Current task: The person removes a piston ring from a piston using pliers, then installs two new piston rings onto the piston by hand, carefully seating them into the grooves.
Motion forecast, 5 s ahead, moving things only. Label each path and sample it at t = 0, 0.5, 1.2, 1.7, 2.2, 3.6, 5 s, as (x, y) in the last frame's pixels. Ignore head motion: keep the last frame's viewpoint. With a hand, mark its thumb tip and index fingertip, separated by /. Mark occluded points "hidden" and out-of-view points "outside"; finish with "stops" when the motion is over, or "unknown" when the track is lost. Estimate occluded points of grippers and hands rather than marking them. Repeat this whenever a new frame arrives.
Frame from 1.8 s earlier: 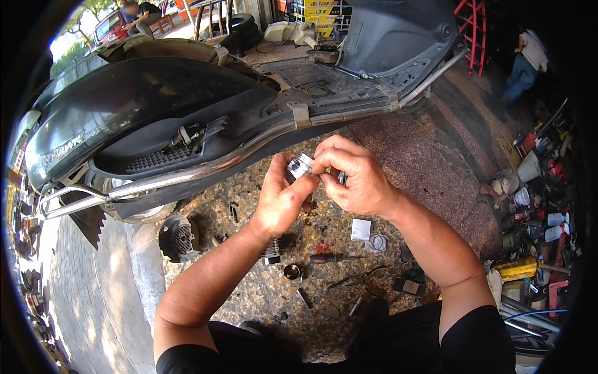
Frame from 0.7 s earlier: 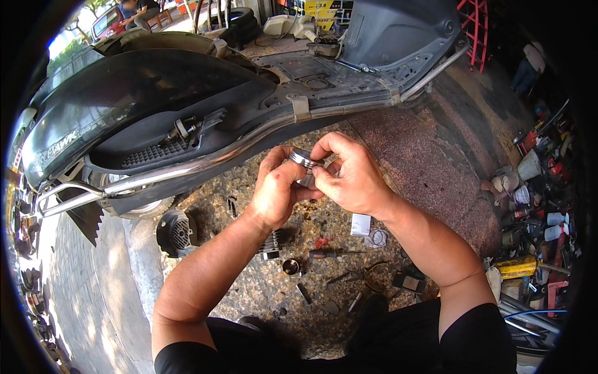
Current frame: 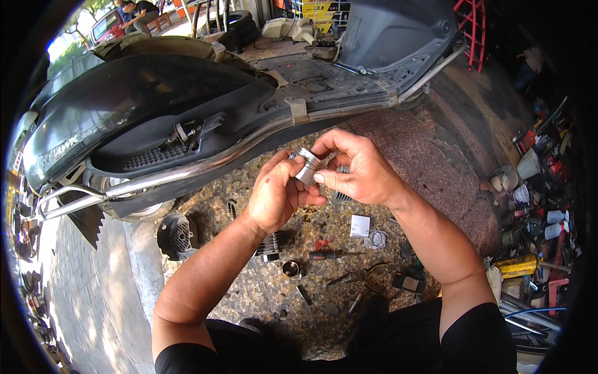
left hand: (296, 156)/(311, 159) (291, 148)/(312, 160) (319, 173)/(292, 150) (318, 178)/(295, 149) (317, 178)/(293, 151) (292, 152)/(303, 160) (294, 154)/(315, 169)

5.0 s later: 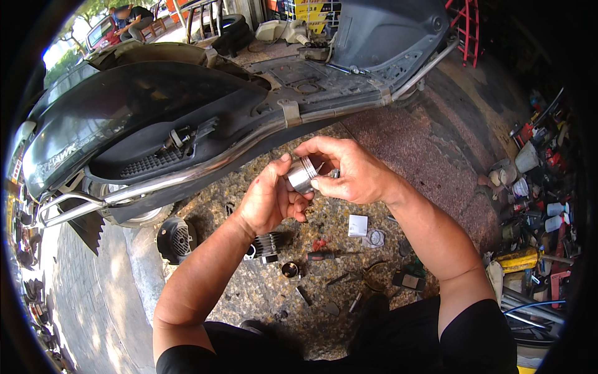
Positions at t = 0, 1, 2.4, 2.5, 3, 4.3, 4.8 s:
silver piston: (301, 174) (301, 169) (268, 167) (268, 167) (272, 167) (269, 166) (273, 169)
thin steel piston ring: hidden hidden (298, 151) (299, 151) (316, 145) (297, 143) (299, 153)
left hand: (287, 156)/(309, 170) (299, 172)/(303, 166) (275, 180)/(270, 154) (274, 178)/(269, 154) (273, 170)/(273, 152) (286, 183)/(254, 144) (288, 185)/(260, 148)
right hand: (317, 181)/(298, 156) (314, 184)/(302, 152) (305, 143)/(300, 148) (306, 140)/(301, 145) (319, 132)/(309, 132) (307, 144)/(304, 138) (306, 145)/(303, 145)

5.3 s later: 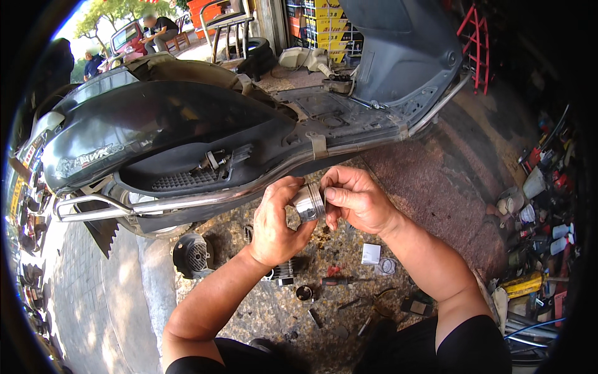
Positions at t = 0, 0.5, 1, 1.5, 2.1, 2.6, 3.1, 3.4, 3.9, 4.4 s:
silver piston: (307, 203) (308, 204) (301, 199) (303, 200) (306, 204) (301, 199) (296, 195) (292, 200) (288, 199) (292, 203)
thin steel piston ring: (322, 194) (321, 195) (318, 191) (313, 191) (309, 190) (303, 186) (299, 190) (295, 194) (291, 194) (295, 199)
left hand: (313, 214)/(296, 183) (310, 216)/(304, 188) (317, 215)/(298, 183) (290, 190)/(310, 190) (293, 189)/(312, 192) (288, 186)/(299, 189) (287, 191)/(293, 184) (277, 190)/(288, 187) (268, 186)/(285, 186) (274, 190)/(295, 182)
right hand: (327, 190)/(323, 193) (324, 191)/(321, 193) (326, 187)/(324, 188) (325, 187)/(323, 186) (316, 187)/(315, 185) (312, 203)/(315, 175) (308, 209)/(310, 191) (307, 213)/(305, 194) (306, 215)/(304, 197) (306, 219)/(305, 201)

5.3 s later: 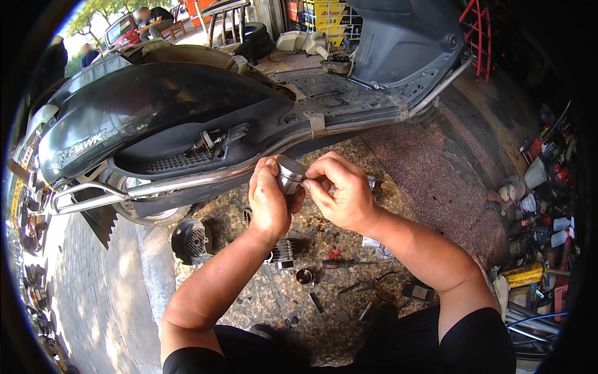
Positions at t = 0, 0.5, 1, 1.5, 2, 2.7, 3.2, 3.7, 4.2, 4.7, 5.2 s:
silver piston: (290, 174) (292, 175) (292, 173) (292, 173) (293, 173) (302, 172) (309, 175) (313, 180) (305, 172) (312, 180) (314, 177)
left hand: (266, 161)/(288, 160) (274, 163)/(285, 170) (270, 160)/(287, 158) (270, 162)/(286, 155) (272, 160)/(289, 164) (318, 183)/(299, 154) (319, 191)/(302, 157) (318, 197)/(302, 167) (316, 178)/(305, 168) (299, 162)/(315, 169) (306, 178)/(313, 172)
right hand: (306, 182)/(314, 177) (310, 186)/(306, 182) (306, 179)/(309, 175) (304, 180)/(307, 178) (309, 178)/(310, 169) (322, 181)/(314, 159) (320, 181)/(311, 157) (324, 185)/(311, 160) (324, 187)/(309, 157) (321, 195)/(308, 159) (324, 193)/(313, 162)

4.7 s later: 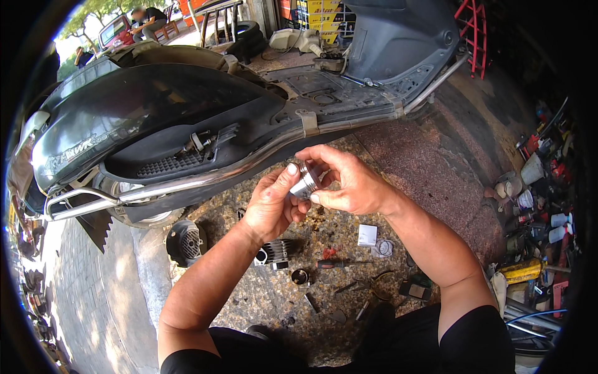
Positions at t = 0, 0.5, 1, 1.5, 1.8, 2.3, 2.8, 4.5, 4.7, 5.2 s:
silver piston: (304, 181) (306, 178) (306, 180) (305, 179) (299, 179) (319, 180) (328, 184) (285, 199) (284, 196) (277, 192)
bright-edged piston ring: (384, 247) (384, 247) (384, 247) (384, 247) (384, 247) (384, 247) (385, 243) (309, 190) (308, 185) (301, 133)
dark piston ring: (384, 247) (384, 247) (384, 247) (384, 247) (384, 247) (384, 247) (385, 243) (307, 191) (306, 188) (297, 182)
left hand: (290, 163)/(308, 170) (298, 179)/(305, 173) (299, 178)/(305, 174) (314, 201)/(300, 163) (317, 196)/(304, 167) (329, 192)/(319, 171) (336, 197)/(328, 178) (276, 210)/(294, 187) (278, 206)/(294, 186) (271, 203)/(286, 186)
right hand: (313, 196)/(299, 159) (317, 194)/(305, 163) (317, 195)/(307, 167) (317, 193)/(307, 163) (309, 192)/(304, 160) (391, 236)/(390, 235) (390, 245)/(389, 242) (321, 176)/(326, 179) (321, 172)/(325, 175) (316, 131)/(316, 132)

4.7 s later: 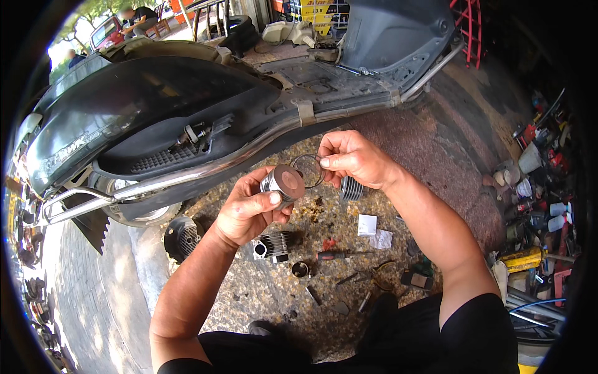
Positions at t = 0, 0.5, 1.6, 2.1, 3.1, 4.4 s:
silver piston: (282, 185) (275, 182) (273, 156) (279, 156) (283, 162) (279, 164)
bright-edged piston ring: (307, 170) (298, 119) (295, 130) (299, 133) (293, 134) (312, 125)
dark piston ring: (306, 173) (296, 167) hidden hidden hidden (331, 155)
left hand: (276, 195)/(292, 176) (269, 192)/(284, 175) (254, 160)/(283, 144) (260, 151)/(289, 144) (267, 161)/(289, 149) (268, 163)/(286, 153)
right hand: (319, 161)/(324, 163) (313, 120)/(312, 120) (312, 135)/(310, 132) (310, 140)/(307, 136) (308, 163)/(309, 154) (327, 134)/(326, 141)

